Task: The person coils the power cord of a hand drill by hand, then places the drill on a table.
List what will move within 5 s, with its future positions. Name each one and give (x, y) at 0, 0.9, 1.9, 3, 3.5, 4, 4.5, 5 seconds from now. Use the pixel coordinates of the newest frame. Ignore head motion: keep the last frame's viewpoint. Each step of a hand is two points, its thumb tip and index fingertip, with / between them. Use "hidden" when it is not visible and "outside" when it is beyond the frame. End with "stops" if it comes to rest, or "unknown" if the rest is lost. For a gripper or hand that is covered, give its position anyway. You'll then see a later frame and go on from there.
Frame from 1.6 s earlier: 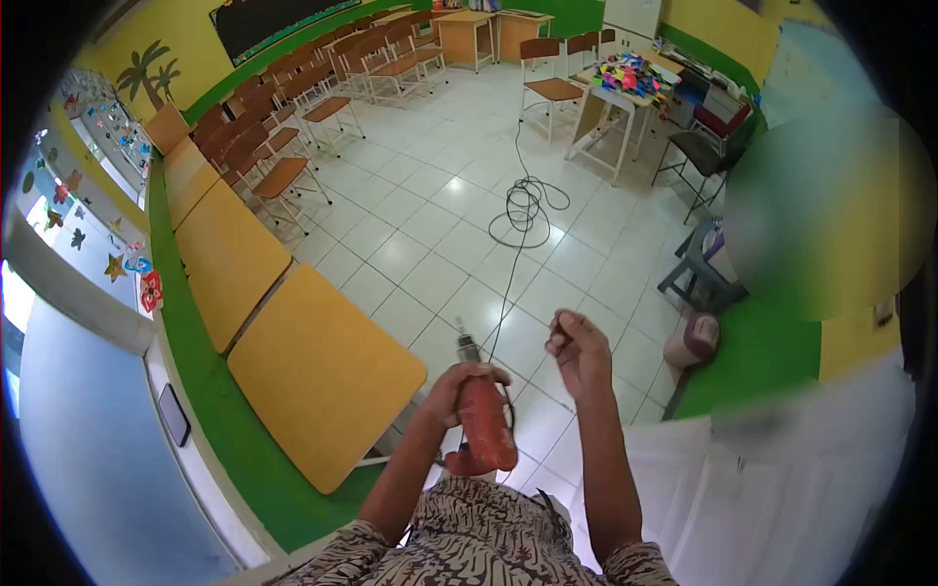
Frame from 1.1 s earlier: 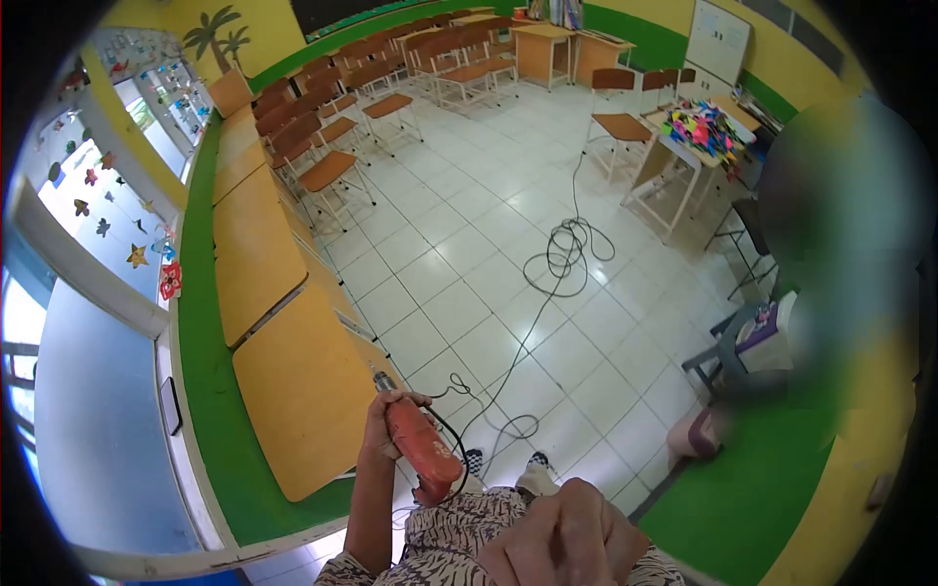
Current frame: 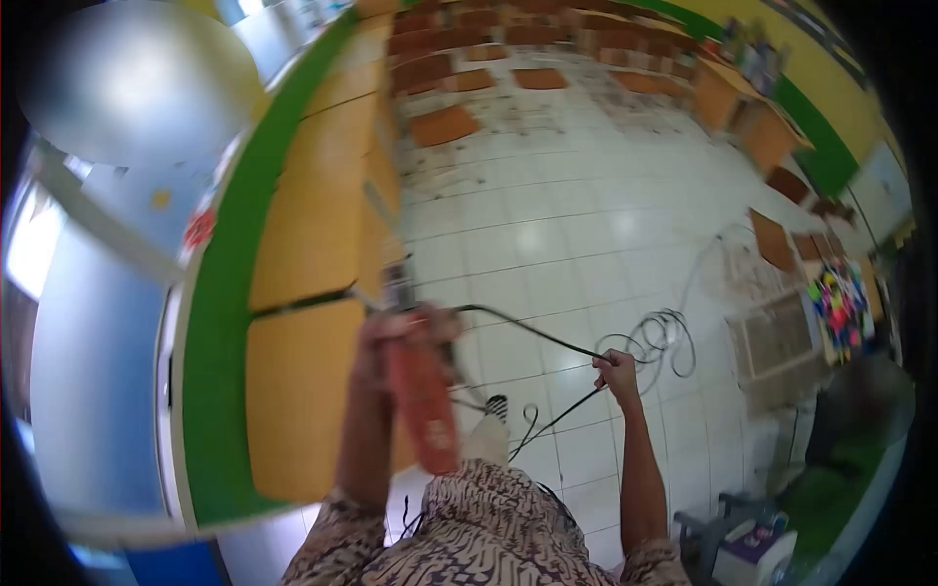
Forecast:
red electric hand drill: (419, 378) (687, 165) (696, 89) (702, 196) (692, 205) (689, 205) (713, 163) (713, 163)
long black power cord: (630, 349) (671, 323) (695, 273) stops
left hand: (393, 319)/(440, 325) (654, 146)/(655, 162) (695, 88)/(694, 95) (658, 147)/(649, 137) (655, 140)/(650, 132) (652, 140)/(647, 132) (654, 131)/(651, 126) (723, 113)/(721, 121)
right hand: (596, 359)/(598, 368) (740, 259)/(742, 253) (689, 101)/(700, 89) (699, 203)/(705, 215) (688, 211)/(693, 223) (685, 212)/(690, 224) (688, 162)/(688, 169) (730, 124)/(726, 128)

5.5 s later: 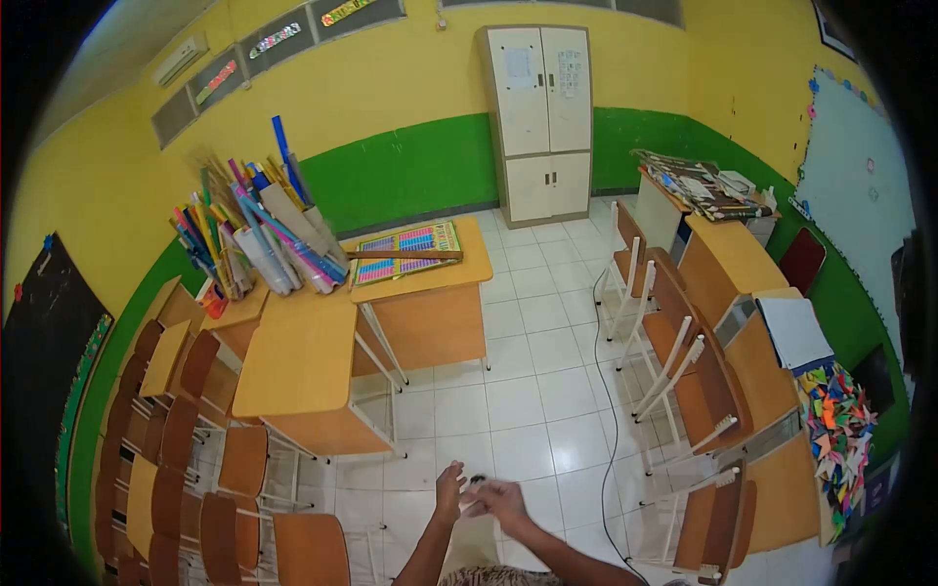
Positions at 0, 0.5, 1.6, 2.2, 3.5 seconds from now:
left hand: (456, 463)/(461, 465) (532, 294)/(531, 294) (565, 152)/(566, 158) (598, 137)/(598, 142) (657, 148)/(656, 153)
right hand: (473, 491)/(468, 493) (557, 278)/(556, 279) (576, 145)/(575, 147) (621, 133)/(620, 134) (686, 161)/(685, 163)

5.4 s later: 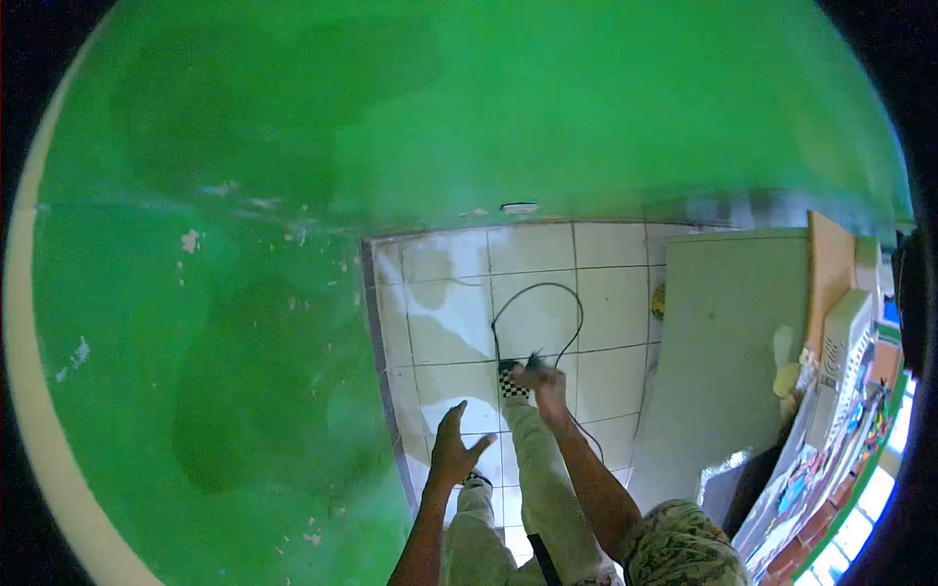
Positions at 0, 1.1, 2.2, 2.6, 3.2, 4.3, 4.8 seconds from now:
long black power cord: (545, 325) outside hidden outside outside hidden hidden
right hand: (524, 371)/(521, 374) outside outside outside outside unknown

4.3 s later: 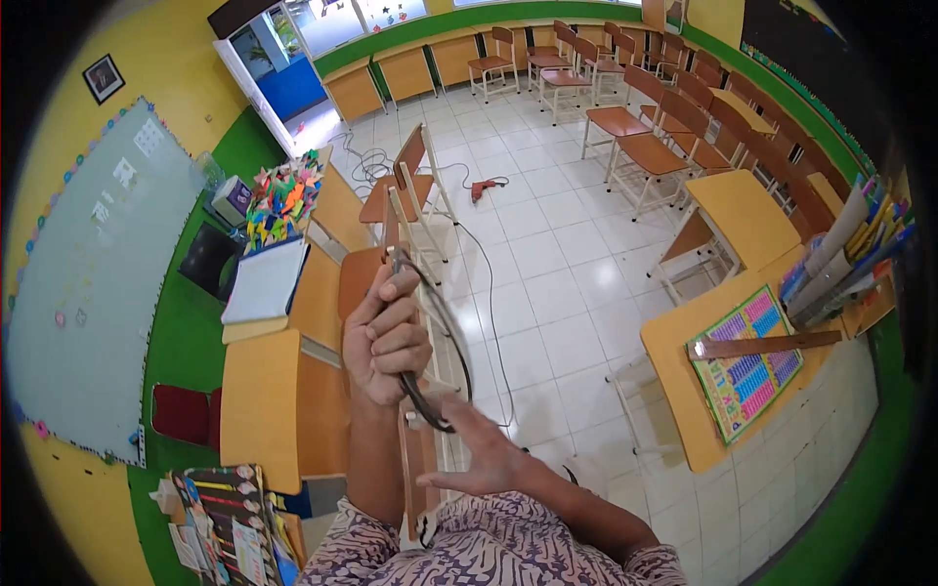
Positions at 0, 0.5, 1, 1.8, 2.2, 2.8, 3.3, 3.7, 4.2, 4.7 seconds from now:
long black power cord: (437, 352) (457, 156) (387, 95) (458, 40) (386, 48) (410, 87) (381, 76) (369, 109) (386, 101) (403, 56)
left hand: (379, 271)/(378, 293) (393, 109)/(405, 98) (311, 48)/(317, 51) (427, 38)/(434, 36) (343, 31)/(348, 30) (390, 62)/(398, 60) (366, 57)/(375, 52) (356, 79)/(362, 72) (371, 74)/(377, 68) (387, 67)/(393, 61)
right hand: (429, 459)/(433, 409) (495, 219)/(501, 216) (553, 144)/(551, 147) (460, 54)/(466, 57) (517, 101)/(527, 105) (464, 114)/(468, 121) (415, 95)/(419, 102) (442, 123)/(448, 125) (429, 121)/(431, 125) (412, 44)/(413, 52)

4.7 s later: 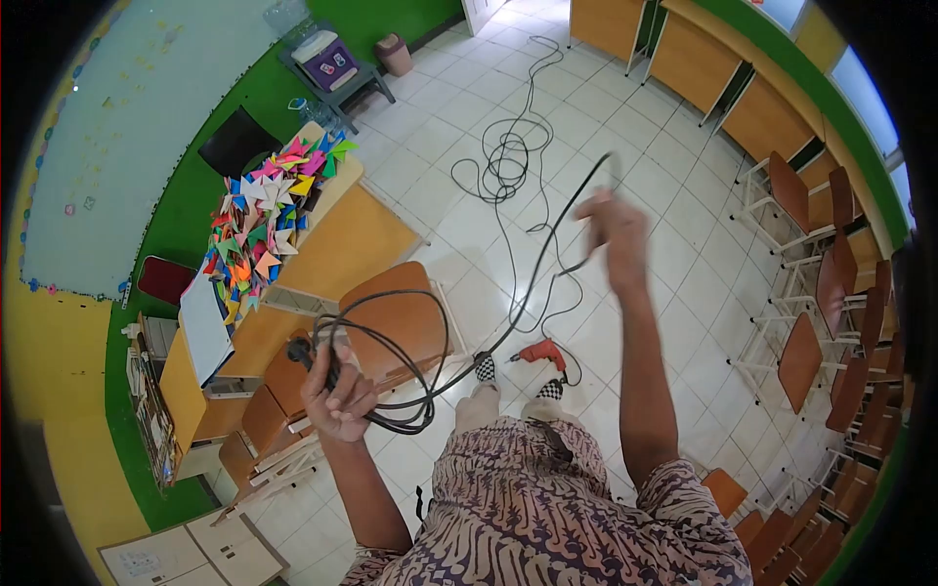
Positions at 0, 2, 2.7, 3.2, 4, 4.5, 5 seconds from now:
long black power cord: (388, 362) (317, 9) outside outside outside outside outside
left hand: (316, 348)/(340, 349) outside outside outside outside outside outside
right hand: (610, 197)/(586, 218) (598, 143)/(595, 146) outside (617, 54)/(622, 61) outside outside outside

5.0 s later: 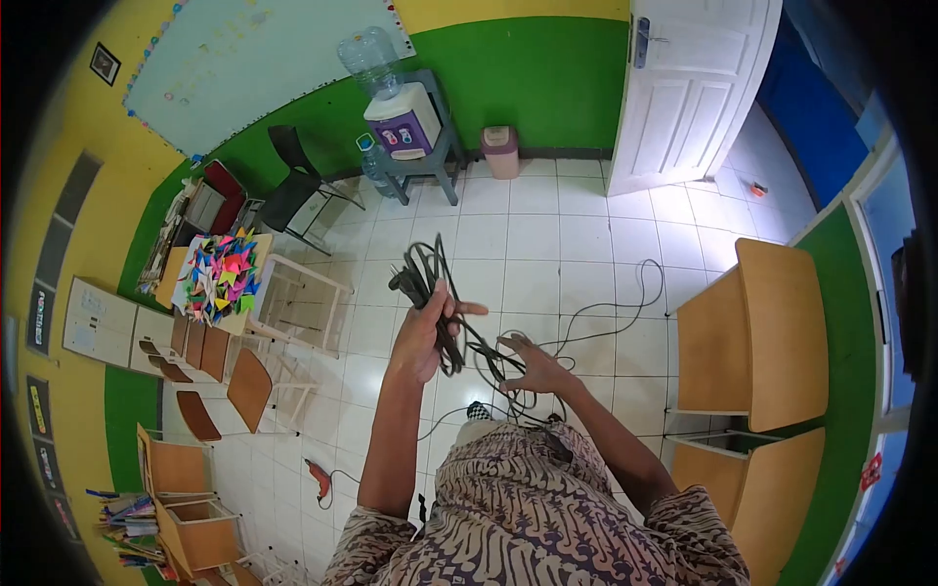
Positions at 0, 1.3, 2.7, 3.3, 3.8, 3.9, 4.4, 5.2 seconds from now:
long black power cord: (447, 315) (375, 325) (260, 358) (281, 354) (384, 341) (394, 344) (413, 312) (418, 315)
left hand: (440, 280)/(444, 314) (324, 287)/(337, 310) (183, 345)/(189, 360) (227, 342)/(233, 357) (359, 323)/(360, 343) (373, 325)/(373, 344) (429, 327)/(440, 329) (434, 331)/(445, 315)
right hand: (501, 375)/(505, 350) (506, 279)/(499, 253) (446, 375)/(462, 372) (450, 311)/(461, 318) (457, 288)/(461, 295) (462, 291)/(467, 296) (424, 308)/(437, 305) (452, 325)/(456, 312)

